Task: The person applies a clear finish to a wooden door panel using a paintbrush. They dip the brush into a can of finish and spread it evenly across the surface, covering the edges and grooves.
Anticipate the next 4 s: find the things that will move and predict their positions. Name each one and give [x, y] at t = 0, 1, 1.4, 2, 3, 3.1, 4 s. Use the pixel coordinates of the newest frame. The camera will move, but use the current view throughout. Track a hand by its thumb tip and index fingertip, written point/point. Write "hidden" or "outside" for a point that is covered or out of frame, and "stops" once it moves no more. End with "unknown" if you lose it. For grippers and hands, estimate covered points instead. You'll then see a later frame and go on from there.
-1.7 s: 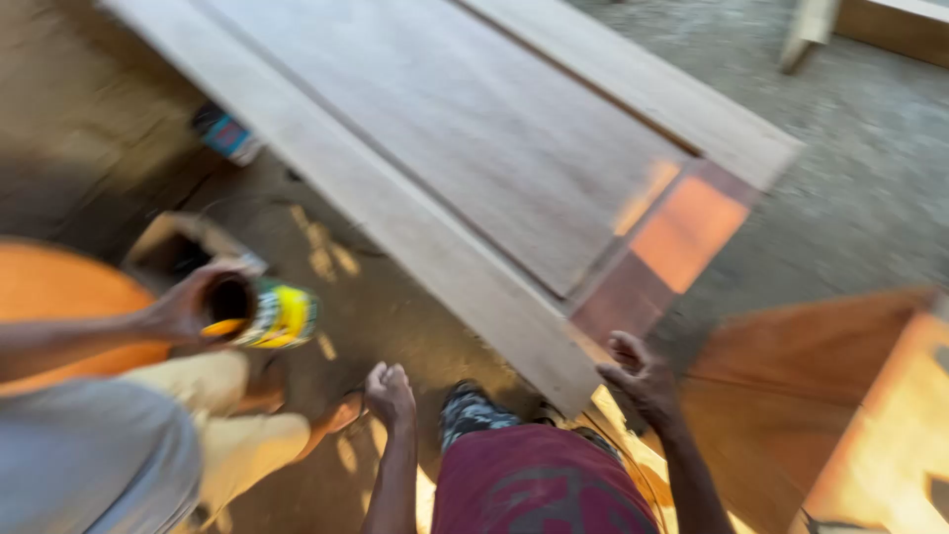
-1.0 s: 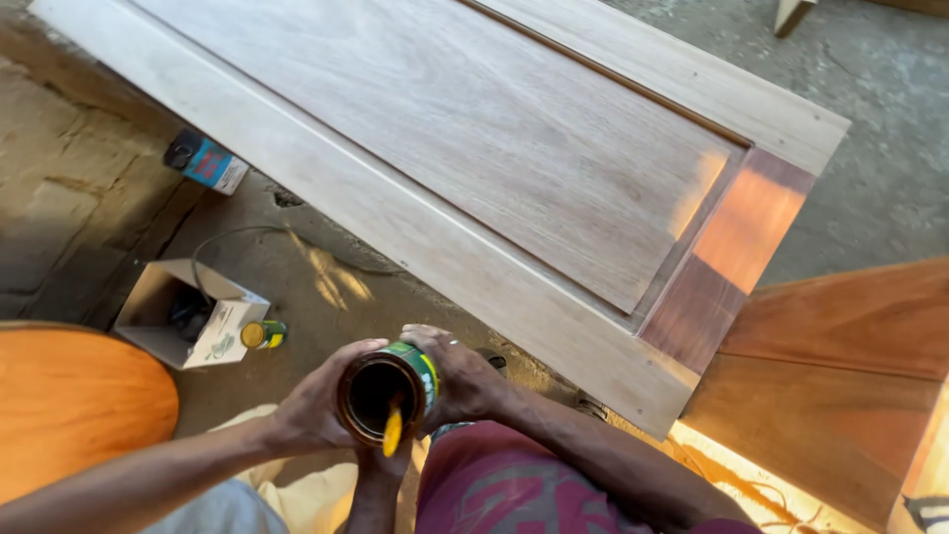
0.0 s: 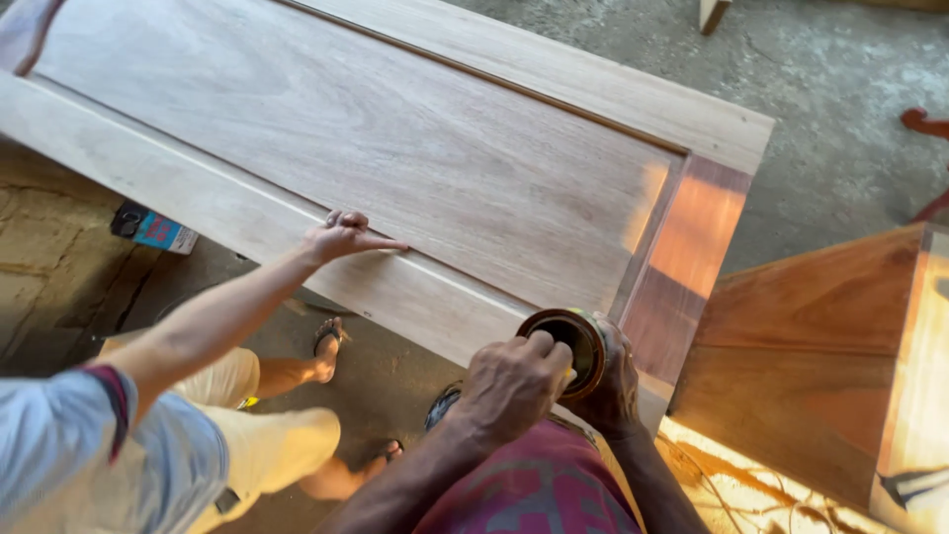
green and yellow can of finish: [568, 353] [553, 341] [516, 320] [481, 304] [487, 281] [479, 276] [471, 277]
yellow-handled paintbrush: [564, 371] [546, 339] [504, 312] [456, 281] [436, 257] [436, 257] [404, 246]
left hand: [567, 367]/[552, 362] [551, 340]/[538, 331] [502, 310]/[495, 299] [445, 275]/[435, 266] [391, 225]/[400, 237] [389, 225]/[397, 239] [360, 250]/[366, 229]
right hand: [550, 378]/[603, 323] [535, 371]/[581, 305] [489, 337]/[539, 284] [438, 314]/[491, 271] [445, 291]/[502, 259] [442, 287]/[492, 251] [430, 294]/[482, 241]

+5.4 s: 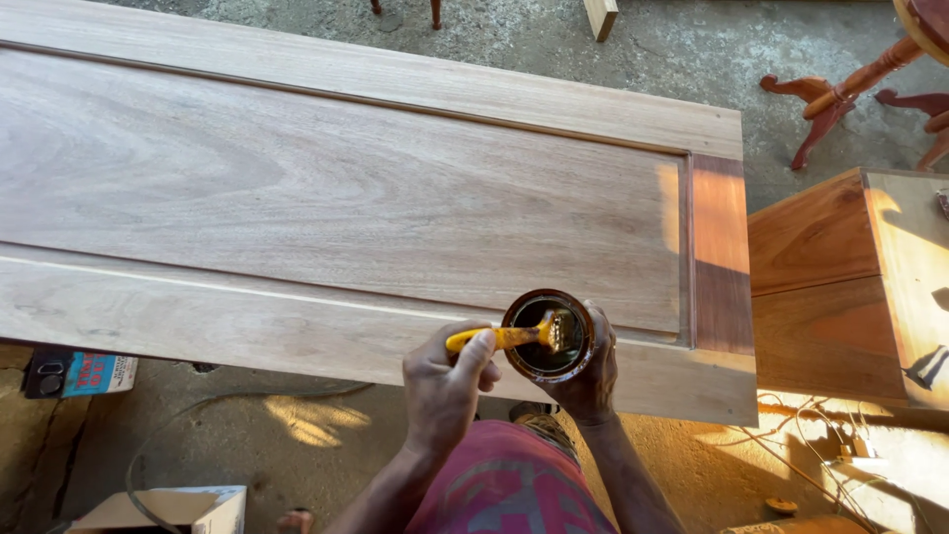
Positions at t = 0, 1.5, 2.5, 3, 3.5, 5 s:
green and yellow can of finish: [549, 337] [547, 348] [556, 347] [669, 385] [761, 426] [786, 407]
yellow-handled paintbrush: [513, 337] [522, 367] [540, 357] [574, 350] [650, 361] [540, 349]
left hand: [486, 336]/[490, 333] [505, 382]/[512, 362] [529, 411]/[532, 385] [514, 366]/[517, 370] [644, 387]/[631, 381] [542, 372]/[531, 386]
right hand: [518, 356]/[588, 310] [518, 379]/[582, 319] [533, 372]/[592, 320] [628, 408]/[700, 374] [716, 449]/[793, 425] [750, 438]/[803, 396]

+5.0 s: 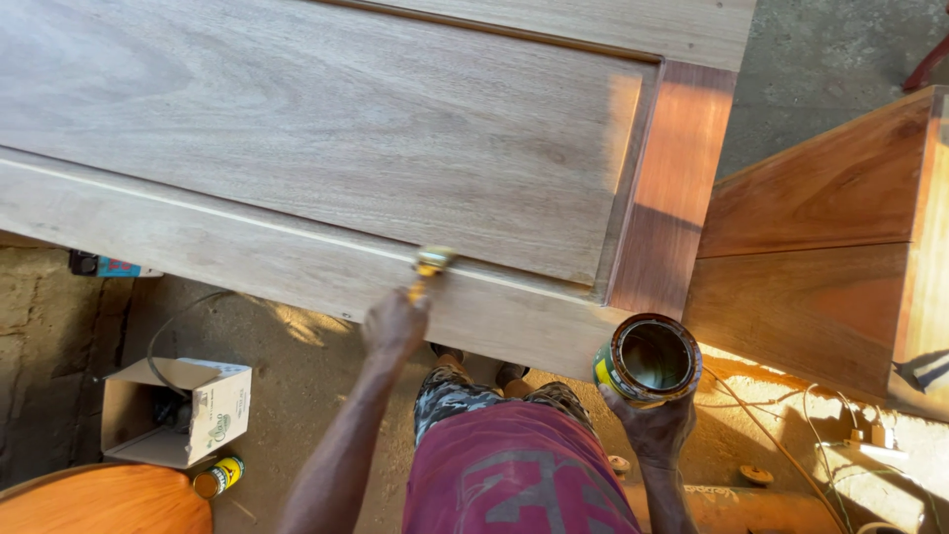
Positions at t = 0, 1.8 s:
green and yellow can of finish: [648, 362] [551, 366]
left hand: [419, 299]/[410, 311] [416, 286]/[419, 280]
right hand: [602, 387]/[671, 352] [490, 438]/[542, 428]

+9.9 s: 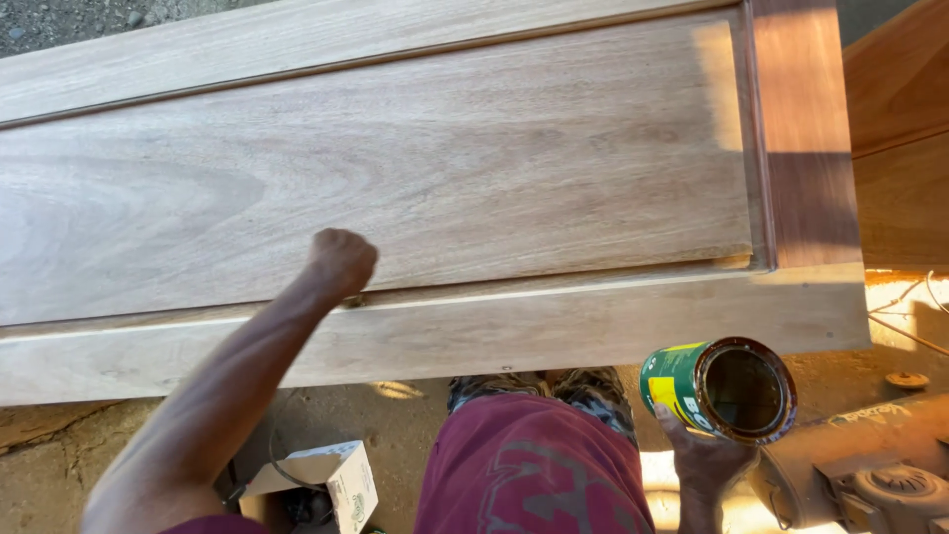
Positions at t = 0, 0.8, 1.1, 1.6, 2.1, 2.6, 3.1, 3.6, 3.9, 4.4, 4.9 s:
green and yellow can of finish: [716, 389] [896, 354] [899, 326] [913, 327] [920, 336] [932, 329] [906, 322] [866, 341] [817, 349] [753, 372] [728, 376]
yellow-handled paintbrush: [351, 298] [753, 273] [657, 284] [650, 284] [643, 284] [779, 277] [736, 280] [607, 292] [533, 302] [551, 308] [434, 322]
left hand: [357, 272]/[344, 276] [731, 264]/[727, 273] [632, 286]/[634, 290] [672, 274]/[669, 282] [622, 277]/[622, 283] [774, 249]/[771, 260] [730, 283]/[703, 279] [609, 291]/[580, 281] [534, 305]/[511, 289] [550, 269]/[539, 279] [441, 289]/[428, 293]
right hand: [660, 409]/[712, 394] [837, 381]/[899, 353] [844, 359]/[899, 324] [857, 359]/[912, 326] [867, 366]/[921, 335] [875, 360]/[921, 327] [854, 358]/[906, 322] [815, 373]/[864, 339] [764, 379]/[818, 349] [703, 397]/[754, 375] [679, 399]/[733, 375]

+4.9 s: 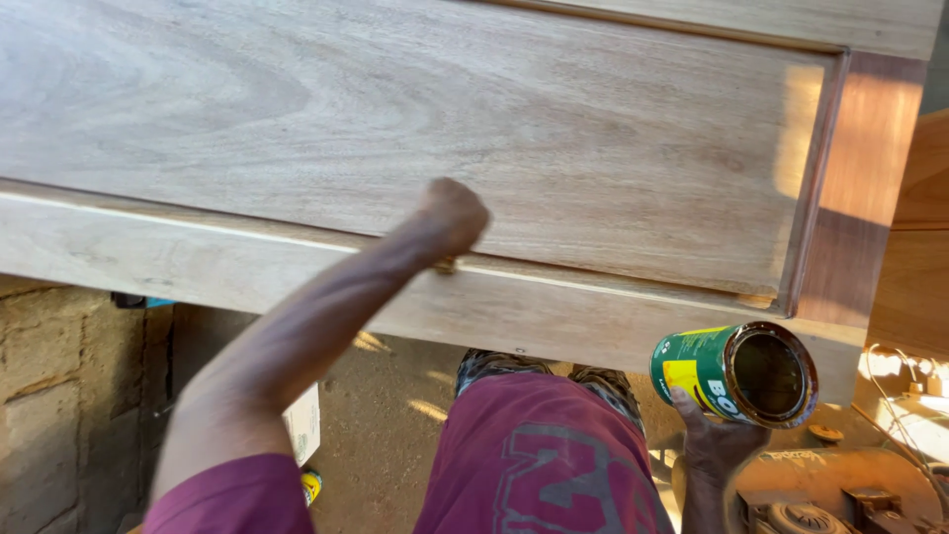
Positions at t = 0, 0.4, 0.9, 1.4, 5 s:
green and yellow can of finish: [731, 374] [760, 413] [751, 379] [749, 331] [560, 342]
yellow-handled paintbrush: [446, 263] [675, 276] [472, 248] [447, 253] hidden
left hand: [461, 231]/[447, 232] [659, 250]/[646, 257] [463, 227]/[444, 234] [426, 247]/[415, 259] [370, 190]/[360, 182]
right hand: [678, 387]/[735, 374] [703, 416]/[749, 411] [700, 393]/[748, 382] [703, 366]/[754, 340] [515, 362]/[563, 341]

